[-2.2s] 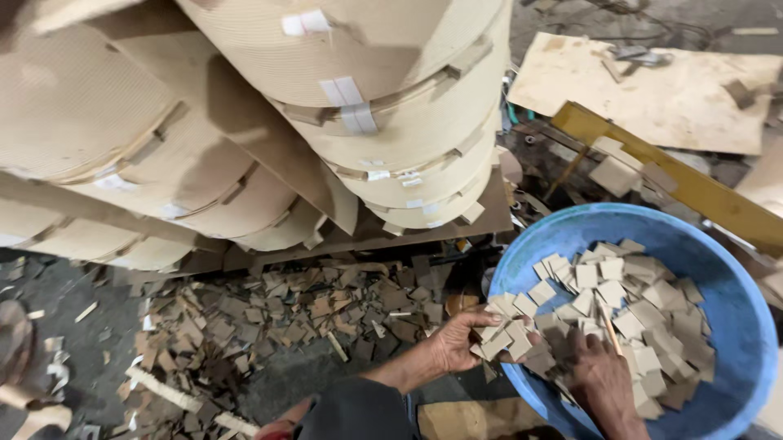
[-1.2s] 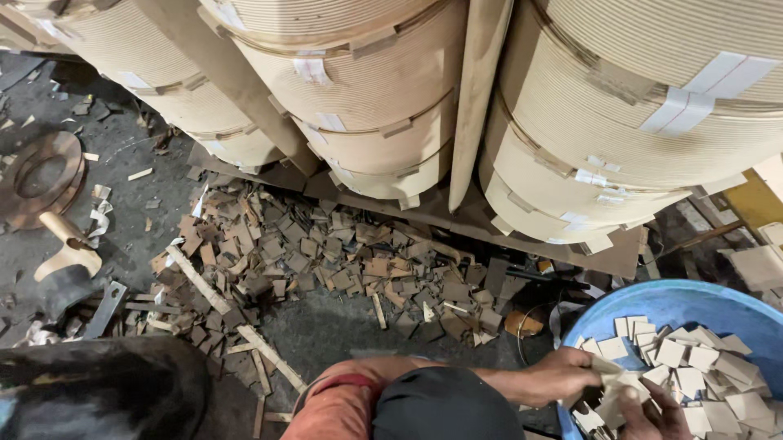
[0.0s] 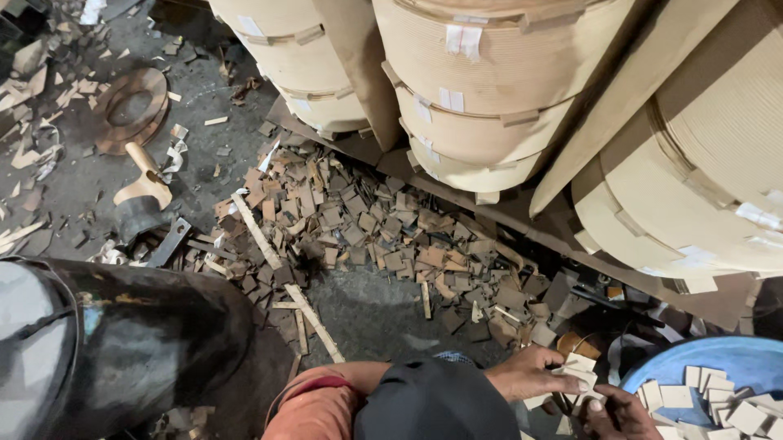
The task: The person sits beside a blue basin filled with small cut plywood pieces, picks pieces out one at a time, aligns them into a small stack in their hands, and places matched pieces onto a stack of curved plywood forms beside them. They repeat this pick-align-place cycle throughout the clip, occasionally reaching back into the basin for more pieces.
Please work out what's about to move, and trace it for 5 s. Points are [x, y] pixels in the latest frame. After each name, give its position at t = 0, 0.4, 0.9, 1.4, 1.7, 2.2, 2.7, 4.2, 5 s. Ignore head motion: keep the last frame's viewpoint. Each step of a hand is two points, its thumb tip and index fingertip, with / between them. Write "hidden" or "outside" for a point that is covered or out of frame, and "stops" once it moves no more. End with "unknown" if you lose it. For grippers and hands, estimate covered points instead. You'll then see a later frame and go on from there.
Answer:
first bunch of small plywood squares: [575, 381] [562, 373] [553, 370] [560, 388] [560, 392] [562, 402] [548, 400] [549, 409] [546, 409]
left hand: [578, 385]/[576, 382] [567, 369]/[573, 373] [554, 382]/[559, 372] [569, 405]/[564, 390] [557, 378]/[568, 388] [554, 388]/[552, 402] [543, 402]/[530, 394] [543, 416]/[534, 404] [532, 416]/[541, 385]
right hand: [586, 383]/[594, 364] [572, 383]/[590, 370] [573, 413]/[598, 400] [586, 428]/[603, 413] [569, 422]/[597, 417] [548, 404]/[582, 419] [527, 425]/[562, 416] [539, 423]/[570, 398] [540, 430]/[570, 401]

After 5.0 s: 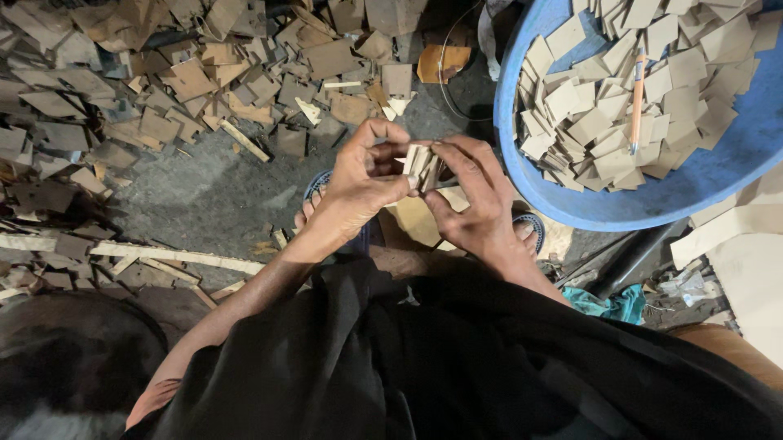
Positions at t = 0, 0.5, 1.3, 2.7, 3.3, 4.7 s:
first bunch of small plywood squares: [421, 166] [428, 170] [432, 174] [470, 187] [476, 185] [479, 192]
left hand: [412, 184]/[405, 141] [425, 182]/[413, 168] [421, 179]/[419, 188] [458, 194]/[452, 171] [465, 188]/[459, 166] [477, 207]/[472, 143]
right hand: [427, 190]/[438, 144] [414, 197]/[431, 143] [424, 191]/[443, 144] [446, 211]/[473, 164] [450, 209]/[479, 165] [466, 214]/[486, 171]

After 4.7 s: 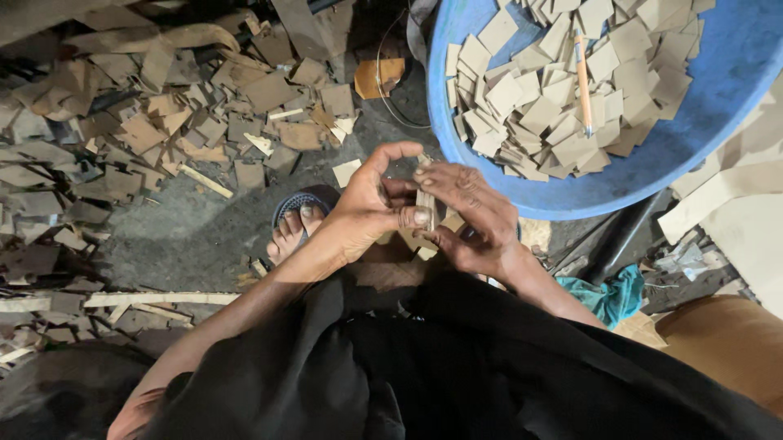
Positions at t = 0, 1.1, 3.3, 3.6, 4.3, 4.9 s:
first bunch of small plywood squares: [426, 202] [355, 198] hidden hidden hidden hidden
left hand: [424, 218]/[418, 152] [345, 210]/[382, 115] unknown
right hand: [416, 226]/[422, 182] [392, 199]/[374, 177] unknown

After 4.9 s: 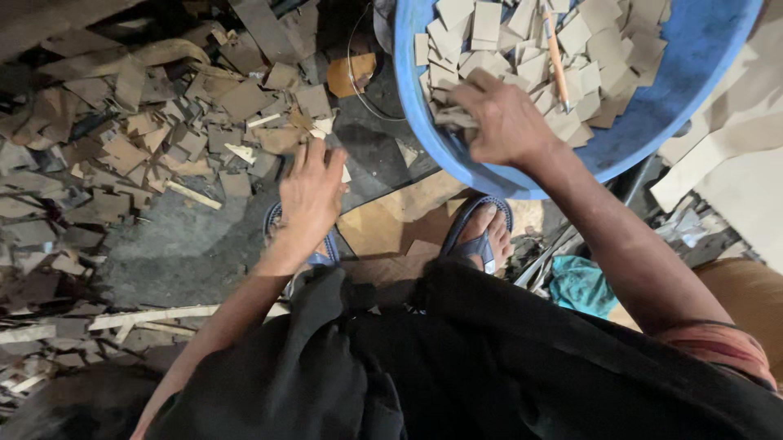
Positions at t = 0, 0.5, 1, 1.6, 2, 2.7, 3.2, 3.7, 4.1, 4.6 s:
second bunch of small plywood squares: [455, 116] [449, 160] [396, 167] [368, 178] [370, 180] [365, 200] [358, 206] [357, 203] [355, 177] [342, 176]
single pale plywood square: [344, 174] [370, 196] hidden hidden hidden hidden hidden hidden hidden hidden
left hand: [343, 190]/[340, 158] [390, 176]/[401, 156] [395, 181]/[401, 150] [370, 193]/[371, 153] [365, 189]/[364, 163] [359, 210]/[354, 189] [372, 217]/[355, 203] [341, 191]/[360, 167] [326, 194]/[345, 139] [328, 199]/[323, 124]
right hand: [479, 131]/[449, 96] [442, 169]/[465, 131] [410, 172]/[404, 145] [390, 176]/[395, 154] [404, 173]/[404, 150] [365, 219]/[374, 198] [350, 225]/[354, 181] [369, 215]/[365, 176] [365, 200]/[367, 152] [347, 198]/[339, 141]

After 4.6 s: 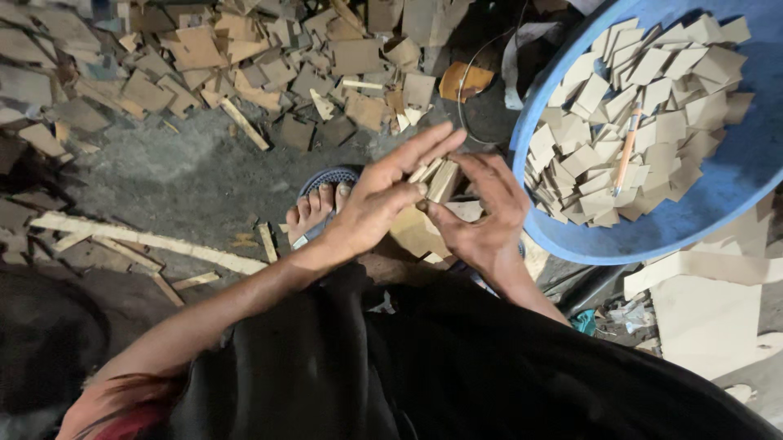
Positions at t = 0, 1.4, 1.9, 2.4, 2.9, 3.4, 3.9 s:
second bunch of small plywood squares: [438, 178] [448, 199] [412, 169] [408, 179] [470, 183] [687, 158] hidden
left hand: [416, 195]/[441, 123] [434, 214]/[460, 151] [415, 165]/[446, 121] [401, 196]/[449, 116] [469, 231]/[495, 110] [671, 213]/outside unknown
right hand: [428, 199]/[455, 147] [433, 207]/[440, 165] [420, 201]/[414, 147] [406, 212]/[398, 157] [454, 208]/[479, 158] [624, 187]/outside unknown

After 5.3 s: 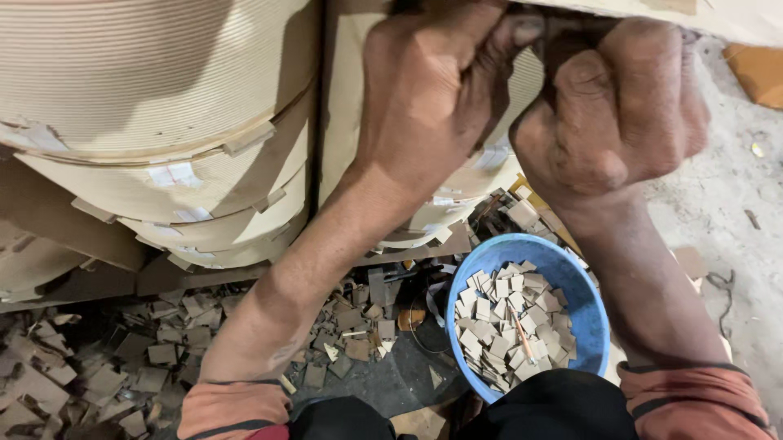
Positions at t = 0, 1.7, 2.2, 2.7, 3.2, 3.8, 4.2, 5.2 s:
third bunch of small plywood squares: hidden hidden hidden [506, 290] [462, 330] [488, 341] [492, 347] [481, 349]
left hand: [521, 23]/[518, 12] [386, 326]/[393, 317] [471, 391]/[476, 360] [440, 341]/[431, 334] [454, 319]/[456, 316] [483, 344]/[485, 323] [488, 358]/[496, 330] [486, 354]/[475, 350]
right hand: [573, 39]/[567, 58] [570, 268]/[571, 268] [507, 292]/[503, 257] [513, 289]/[514, 281] [459, 328]/[465, 321] [494, 348]/[501, 337] [500, 351]/[503, 336] [491, 355]/[501, 349]

